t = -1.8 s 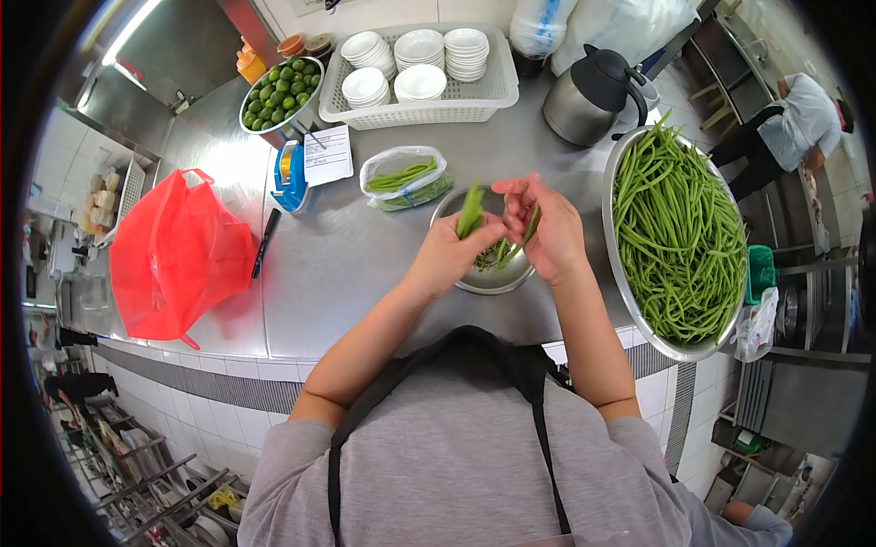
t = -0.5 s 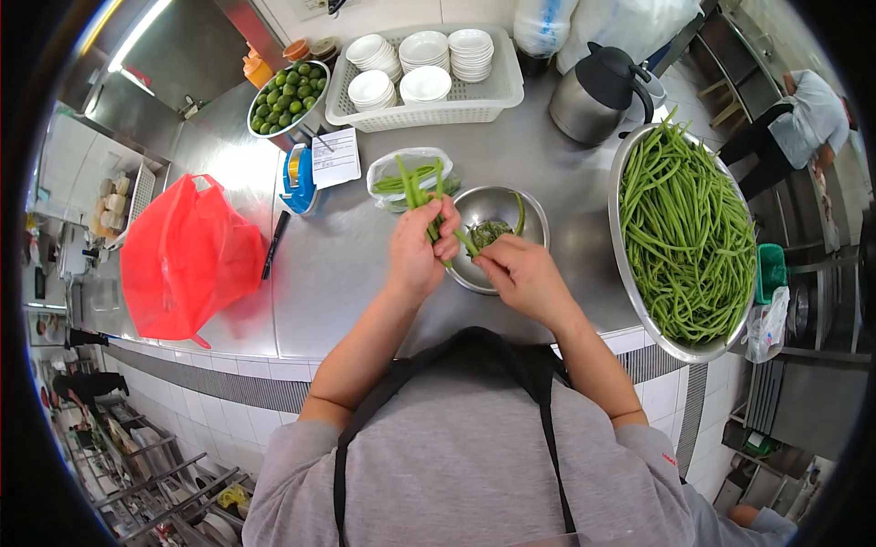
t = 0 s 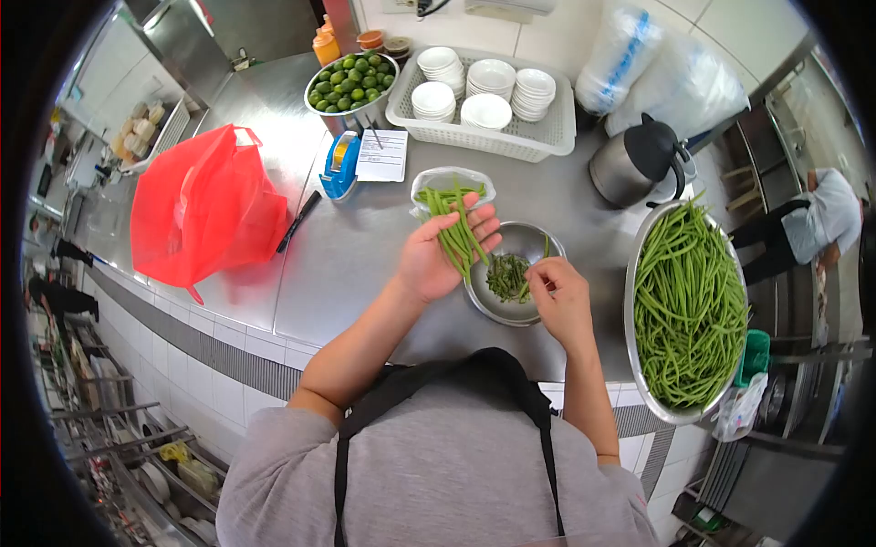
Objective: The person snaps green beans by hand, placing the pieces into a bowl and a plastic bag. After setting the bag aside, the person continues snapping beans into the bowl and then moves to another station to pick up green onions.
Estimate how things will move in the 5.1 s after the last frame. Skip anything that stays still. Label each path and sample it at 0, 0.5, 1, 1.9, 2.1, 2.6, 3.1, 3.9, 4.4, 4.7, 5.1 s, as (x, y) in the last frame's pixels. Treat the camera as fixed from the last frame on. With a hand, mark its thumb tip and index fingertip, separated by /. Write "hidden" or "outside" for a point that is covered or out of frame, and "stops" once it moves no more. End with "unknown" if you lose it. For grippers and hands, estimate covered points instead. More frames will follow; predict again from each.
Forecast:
bunch of green beans: (454, 228) (507, 217) (436, 193) (451, 197) (467, 197) stops
small bunch of green beans: hidden hidden hidden hidden hidden hidden hidden (518, 291) (507, 275) (512, 271) (500, 270)
small clear plastic bag: (452, 189) (452, 189) (445, 202) (457, 198) (463, 194) (484, 198) stops
left hand: (455, 209)/(474, 189) (477, 228)/(470, 178) (420, 195)/(425, 180) (433, 193)/(444, 181) (437, 188)/(442, 175) (535, 266)/(541, 257) (554, 303)/(562, 301) (531, 256)/(553, 274) (513, 281)/(510, 289) (518, 277)/(520, 285) (504, 272)/(503, 279)
right hand: (522, 285)/(525, 269) (528, 180)/(512, 194) (436, 191)/(436, 185) (460, 195)/(463, 197) (481, 200)/(482, 193) (663, 325)/(670, 308) (697, 312)/(701, 310) (535, 296)/(524, 279) (541, 290)/(538, 269) (537, 283)/(535, 277) (544, 277)/(546, 262)

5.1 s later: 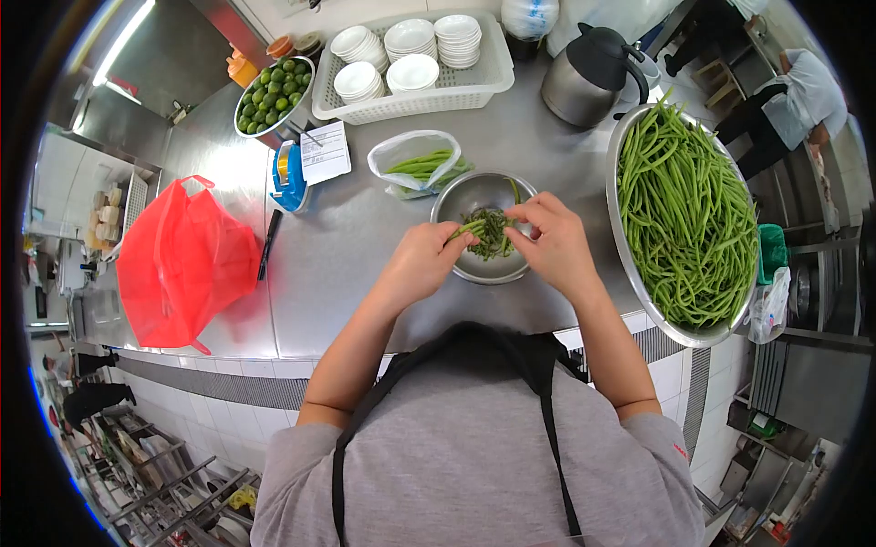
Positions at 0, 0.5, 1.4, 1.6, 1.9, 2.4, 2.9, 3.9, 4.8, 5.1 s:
small bunch of green beans: (464, 231) (472, 221) (448, 218) (429, 208) (442, 210) (429, 146) hidden hidden hidden hidden
left hand: (467, 233)/(471, 240) (480, 223)/(489, 231) (451, 191)/(448, 190) (428, 185)/(425, 183) (438, 186)/(435, 186) (431, 136)/(430, 138) (456, 138)/(453, 135) (499, 228)/(484, 231) (435, 208)/(426, 212) (514, 250)/(522, 252)
right hand: (513, 225)/(511, 209) (521, 205)/(516, 201) (487, 236)/(487, 232) (501, 222)/(498, 215) (480, 238)/(476, 233) (495, 231)/(492, 225) (510, 237)/(512, 214) (718, 231)/(722, 229) (677, 241)/(675, 228) (661, 256)/(671, 242)

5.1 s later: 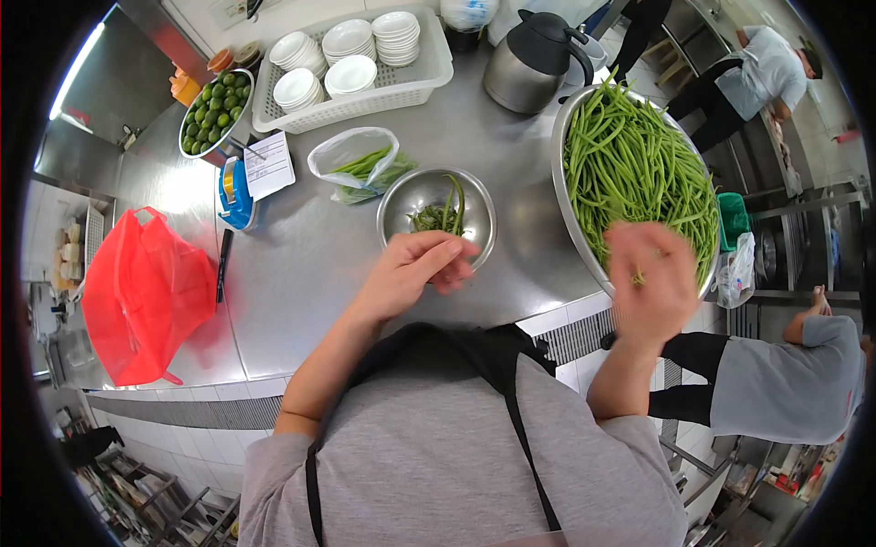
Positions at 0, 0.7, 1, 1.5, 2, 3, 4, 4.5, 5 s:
single green bean: (638, 271) (436, 203) (447, 210) (439, 201) (406, 192) hidden hidden hidden hidden
left hand: (460, 246)/(469, 248) (423, 187)/(459, 180) (432, 199)/(473, 188) (432, 199)/(441, 190) (393, 183)/(408, 179) (366, 196)/(369, 185) (283, 248)/(287, 245) (222, 380)/(206, 369) (201, 479)/(197, 476)
right hand: (613, 239)/(622, 223) (500, 241)/(499, 232) (451, 239)/(447, 236) (452, 237)/(455, 228) (448, 247)/(444, 232) (492, 200)/(483, 197) (407, 229)/(400, 233) (245, 353)/(230, 348) (144, 403)/(132, 394)

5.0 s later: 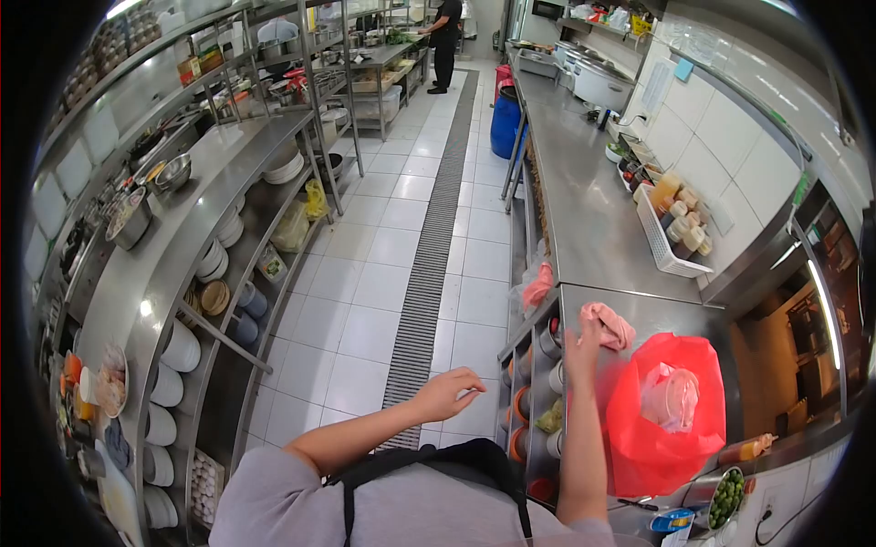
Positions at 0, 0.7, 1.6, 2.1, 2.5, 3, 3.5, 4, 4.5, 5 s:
pink cloth: (609, 325) (569, 311) (616, 243) (596, 250) hidden hidden hidden hidden hidden hidden
left hand: (477, 392)/(482, 388) (571, 294)/(583, 304) (595, 206)/(597, 211) (561, 187)/(557, 194) (486, 147)/(486, 154) (464, 100)/(464, 106) (465, 80)/(465, 82) (451, 58)/(452, 59) (440, 52)/(440, 54) (420, 45)/(420, 47)
right hand: (570, 328)/(584, 312) (561, 321)/(574, 297) (644, 267)/(647, 259) (621, 234)/(622, 235) (536, 144)/(536, 145) (500, 94)/(499, 97) (483, 63)/(482, 62) (468, 61)/(467, 61) (453, 53)/(452, 54) (420, 37)/(420, 37)

